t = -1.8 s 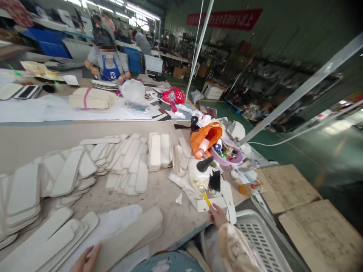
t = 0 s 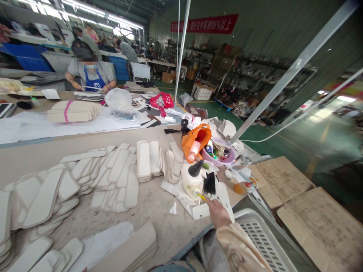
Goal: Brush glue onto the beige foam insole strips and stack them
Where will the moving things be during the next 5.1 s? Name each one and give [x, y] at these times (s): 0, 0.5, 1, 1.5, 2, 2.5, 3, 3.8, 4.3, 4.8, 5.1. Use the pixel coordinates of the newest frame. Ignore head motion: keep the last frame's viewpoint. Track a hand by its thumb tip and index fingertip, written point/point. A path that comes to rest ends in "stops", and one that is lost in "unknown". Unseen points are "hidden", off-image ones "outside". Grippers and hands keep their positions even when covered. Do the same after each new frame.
yellow-handled glue brush: [202, 198] [214, 203] [193, 221] [116, 268] outside [146, 241] outside [154, 238] outside [157, 237] [140, 253]
right hand: [213, 206]/[205, 199] [218, 214]/[219, 206] [200, 226]/[198, 223] [125, 264]/[123, 261] outside [149, 244]/[151, 237] outside/[107, 270] [156, 238]/[157, 233] outside [161, 238]/[161, 233] [146, 255]/[143, 251]

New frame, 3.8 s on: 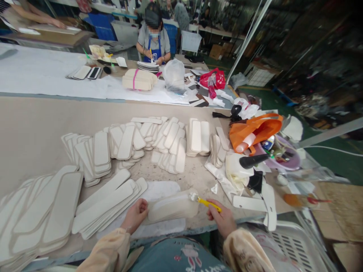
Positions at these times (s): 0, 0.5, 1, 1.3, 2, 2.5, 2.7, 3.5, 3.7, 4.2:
yellow-handled glue brush: [205, 202] [171, 212] [206, 203] [194, 208] [196, 201] [195, 204] [207, 202] [200, 209] [171, 215] [199, 206]
right hand: [210, 204]/[206, 201] [177, 214]/[171, 210] [212, 206]/[207, 202] [201, 212]/[195, 208] [203, 203]/[198, 199] [201, 207]/[196, 203] [210, 205]/[206, 201] [206, 213]/[201, 209] [179, 218]/[173, 214] [204, 209]/[200, 205]

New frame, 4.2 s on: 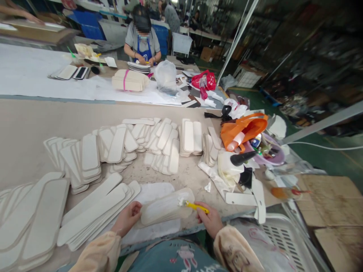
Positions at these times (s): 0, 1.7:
yellow-handled glue brush: [193, 206] [220, 195]
left hand: [142, 213]/[141, 210] [148, 228]/[149, 199]
right hand: [198, 208]/[194, 205] [232, 195]/[228, 195]

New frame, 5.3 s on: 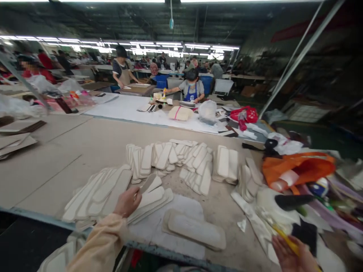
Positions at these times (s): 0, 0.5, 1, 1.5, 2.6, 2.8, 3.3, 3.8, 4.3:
yellow-handled glue brush: hidden [234, 240] [242, 247] [226, 229] [222, 226] [222, 226] [222, 223] [206, 231] [231, 226]
beige insole strip: [195, 229] [195, 229] [195, 229] [195, 229] [195, 229] [195, 229] [195, 229] [195, 229] [202, 224]
white foam strip: [147, 184] [207, 259] [203, 243] [194, 228] [194, 226] [193, 226] [193, 225] [191, 225] [202, 223]
left hand: [140, 194]/[142, 195] [199, 254]/[201, 259] [181, 234]/[176, 234] [172, 219]/[170, 214] [173, 218]/[171, 216] [174, 217]/[171, 216] [175, 217]/[171, 217] [174, 217]/[170, 217] [184, 212]/[179, 212]

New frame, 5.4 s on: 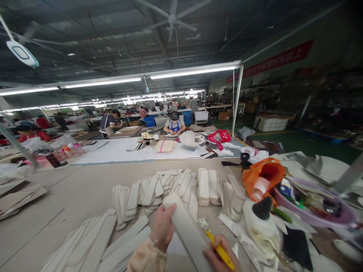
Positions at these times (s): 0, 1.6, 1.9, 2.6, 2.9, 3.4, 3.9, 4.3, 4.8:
yellow-handled glue brush: [216, 243] [228, 257] [229, 258] [217, 253] [205, 244] [205, 243] [205, 243] [215, 254] [217, 270]
beige insole strip: [189, 234] [194, 242] [194, 242] [184, 239] [177, 232] [171, 226] [156, 189] stops
white foam strip: [188, 233] [193, 240] [194, 241] [184, 238] [177, 233] [172, 227] [156, 189] stops
left hand: [176, 204]/[175, 200] [177, 212]/[173, 203] [177, 212]/[173, 205] [179, 228]/[177, 223] [171, 221]/[170, 216] [165, 214]/[165, 210] [154, 183]/[153, 182] [162, 263]/[164, 240] outside/[159, 253]
right hand: [207, 250]/[216, 250] [219, 263]/[228, 263] [220, 262]/[229, 266] [209, 258]/[217, 261] [196, 249]/[204, 253] unknown

